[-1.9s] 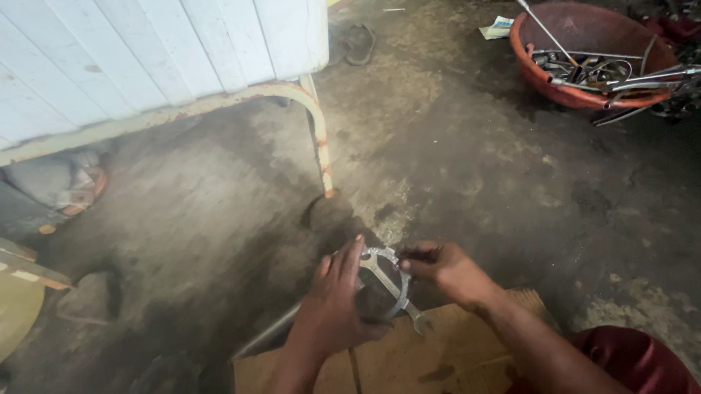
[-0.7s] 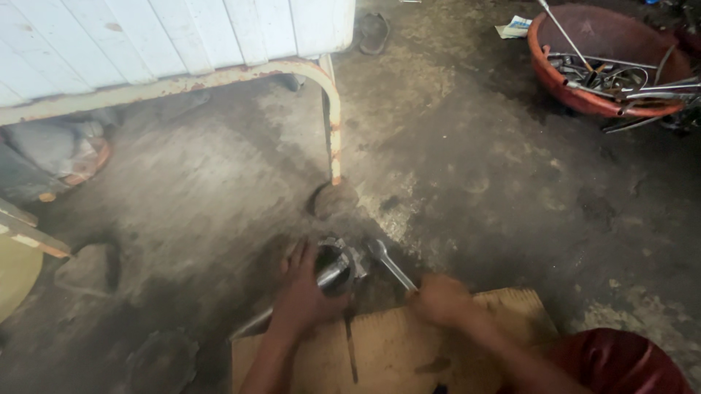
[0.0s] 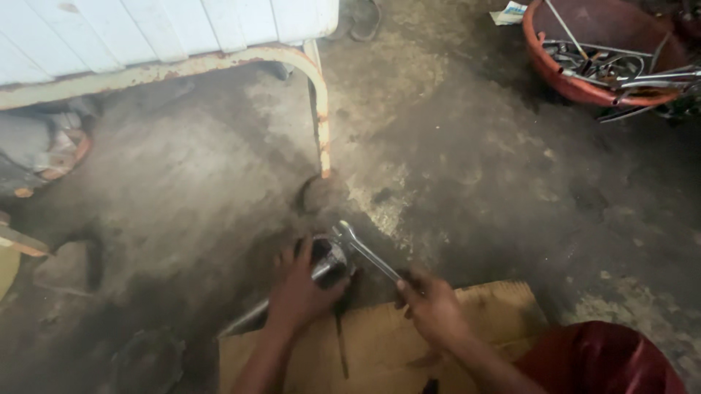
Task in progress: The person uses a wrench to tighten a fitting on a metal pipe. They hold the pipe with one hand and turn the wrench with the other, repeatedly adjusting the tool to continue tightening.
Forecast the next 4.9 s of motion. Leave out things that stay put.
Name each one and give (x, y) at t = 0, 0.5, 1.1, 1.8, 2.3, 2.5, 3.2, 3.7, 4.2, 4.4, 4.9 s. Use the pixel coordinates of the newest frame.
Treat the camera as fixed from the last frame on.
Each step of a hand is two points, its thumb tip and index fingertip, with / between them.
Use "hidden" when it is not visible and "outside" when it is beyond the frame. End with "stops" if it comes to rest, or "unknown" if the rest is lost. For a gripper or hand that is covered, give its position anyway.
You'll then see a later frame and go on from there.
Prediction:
silver open-end wrench: (382, 266) (385, 257) (375, 254) (390, 224) (367, 268) (379, 236) (379, 239) (376, 254) (373, 257) (380, 235) (362, 278)
right hand: (401, 283)/(397, 279) (403, 269)/(398, 255) (398, 277)/(392, 263) (408, 267)/(408, 252) (382, 284)/(378, 259) (387, 281)/(390, 250) (396, 283)/(395, 244) (390, 278)/(389, 246) (387, 291)/(378, 249) (389, 283)/(393, 239) (378, 286)/(370, 261)

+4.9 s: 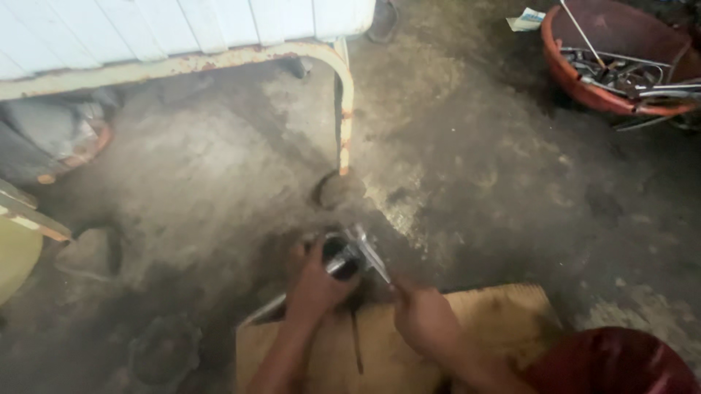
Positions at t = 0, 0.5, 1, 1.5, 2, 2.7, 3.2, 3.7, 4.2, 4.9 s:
silver open-end wrench: (382, 271) (394, 237) (390, 264) (398, 223) (392, 245) (408, 249) (401, 258) (400, 242) (410, 216) (405, 230)
left hand: (366, 270)/(325, 224) (368, 270)/(322, 228) (367, 276)/(324, 227) (364, 282)/(327, 228) (367, 279)/(325, 227) (368, 279)/(321, 236) (367, 293)/(321, 225) (366, 288)/(330, 231) stops
right hand: (395, 281)/(388, 256) (407, 272)/(406, 232) (414, 291)/(398, 260) (414, 265)/(413, 231) (403, 269)/(398, 241) (421, 265)/(416, 247) (419, 273)/(409, 260) (423, 272)/(410, 240) (426, 260)/(423, 228) (417, 266)/(412, 238)

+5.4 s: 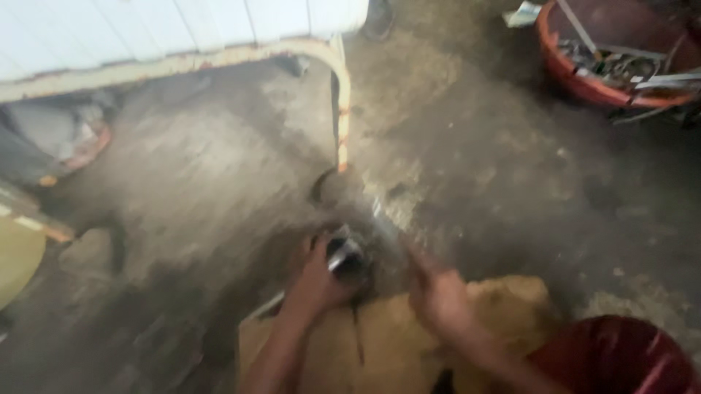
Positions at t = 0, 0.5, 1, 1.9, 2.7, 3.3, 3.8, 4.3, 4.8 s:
silver open-end wrench: (396, 238) (385, 261) (400, 222) (398, 234) (385, 266) (383, 263) (384, 237) (398, 242) (383, 262)
left hand: (362, 281)/(328, 226) (363, 283)/(328, 226) (362, 281)/(324, 227) (361, 281)/(329, 229) (363, 284)/(325, 228) (362, 287)/(328, 231) (361, 283)/(323, 231) (374, 282)/(320, 237) (380, 281)/(326, 236)
right hand: (409, 268)/(401, 235) (407, 284)/(398, 258) (415, 262)/(411, 239) (408, 267)/(402, 242) (403, 286)/(398, 261) (396, 281)/(393, 264) (396, 271)/(393, 232) (418, 272)/(407, 239) (401, 286)/(400, 281)

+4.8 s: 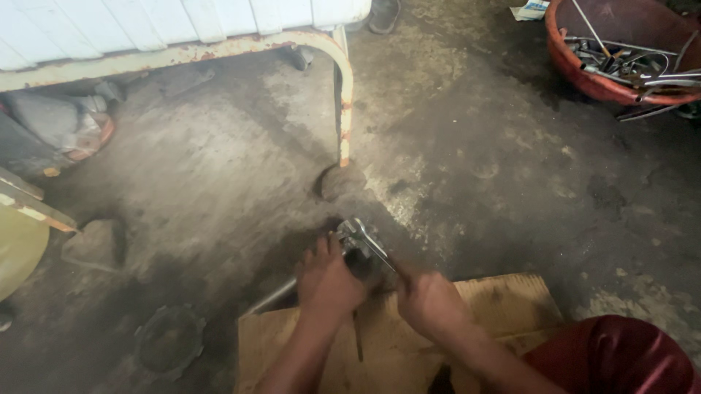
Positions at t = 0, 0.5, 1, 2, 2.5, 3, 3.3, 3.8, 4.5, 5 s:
silver open-end wrench: (386, 258) (387, 244) (384, 254) (381, 261) (393, 220) (387, 248) (385, 250) (385, 259) (401, 234) (401, 256)
left hand: (383, 278)/(329, 232) (378, 272)/(329, 235) (379, 271)/(329, 231) (369, 266)/(332, 236) (371, 271)/(332, 235) (374, 275)/(331, 234) (373, 276)/(331, 231) (382, 265)/(340, 242) (383, 277)/(335, 240) (379, 286)/(315, 218)
right hand: (403, 283)/(402, 278) (409, 266)/(395, 242) (402, 284)/(396, 258) (398, 277)/(384, 244) (412, 265)/(405, 236) (405, 273)/(396, 248) (401, 270)/(395, 245) (407, 279)/(394, 249) (415, 260)/(411, 237) (424, 274)/(415, 259)

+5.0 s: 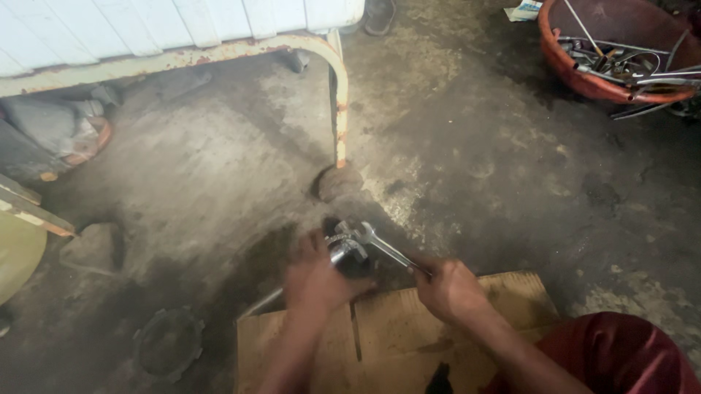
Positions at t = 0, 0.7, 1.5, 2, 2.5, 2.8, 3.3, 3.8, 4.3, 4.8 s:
silver open-end wrench: (398, 256) (395, 233) (389, 241) (391, 235) (393, 231) (411, 205) (385, 254) (399, 216) (387, 248) (404, 221)
left hand: (375, 286)/(311, 220) (360, 292)/(335, 226) (355, 295)/(336, 226) (358, 293)/(333, 226) (357, 294)/(329, 226) (357, 298)/(327, 228) (357, 295)/(326, 227) (355, 290)/(329, 230) (352, 293)/(331, 221) (354, 290)/(330, 230)
right hand: (421, 274)/(411, 259) (421, 265)/(409, 237) (402, 263)/(397, 241) (403, 263)/(404, 247) (404, 264)/(407, 246) (425, 251)/(429, 222) (405, 272)/(399, 250) (411, 260)/(413, 227) (407, 270)/(400, 249) (415, 267)/(417, 234)

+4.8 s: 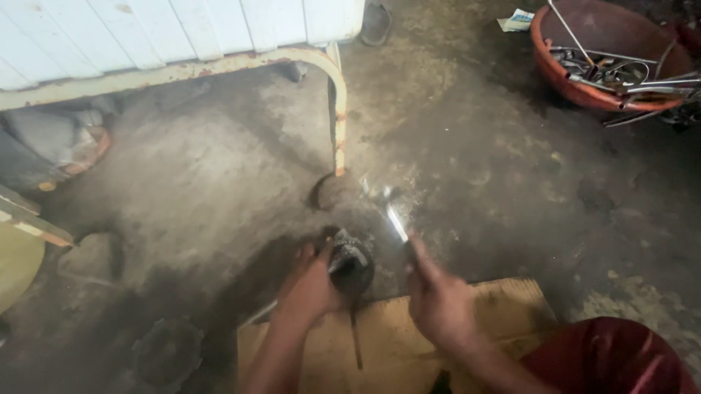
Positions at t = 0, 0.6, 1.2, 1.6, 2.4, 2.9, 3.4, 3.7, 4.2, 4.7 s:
silver open-end wrench: (401, 231) (398, 232) (387, 261) (395, 239) (384, 234) (383, 239) (378, 263) (380, 264) (399, 239) (397, 254)
left hand: (352, 300)/(327, 240) (347, 298)/(328, 236) (351, 303)/(327, 237) (352, 305)/(326, 235) (350, 305)/(324, 240) (350, 305)/(326, 236) (353, 303)/(323, 233) (353, 302)/(324, 235) (348, 304)/(332, 237) (365, 292)/(311, 227)
right hand: (411, 276)/(414, 244) (411, 277)/(406, 241) (405, 286)/(399, 250) (409, 271)/(406, 245) (398, 271)/(394, 239) (397, 265)/(390, 238) (395, 277)/(384, 253) (396, 283)/(388, 258) (416, 264)/(410, 236) (414, 275)/(407, 251)

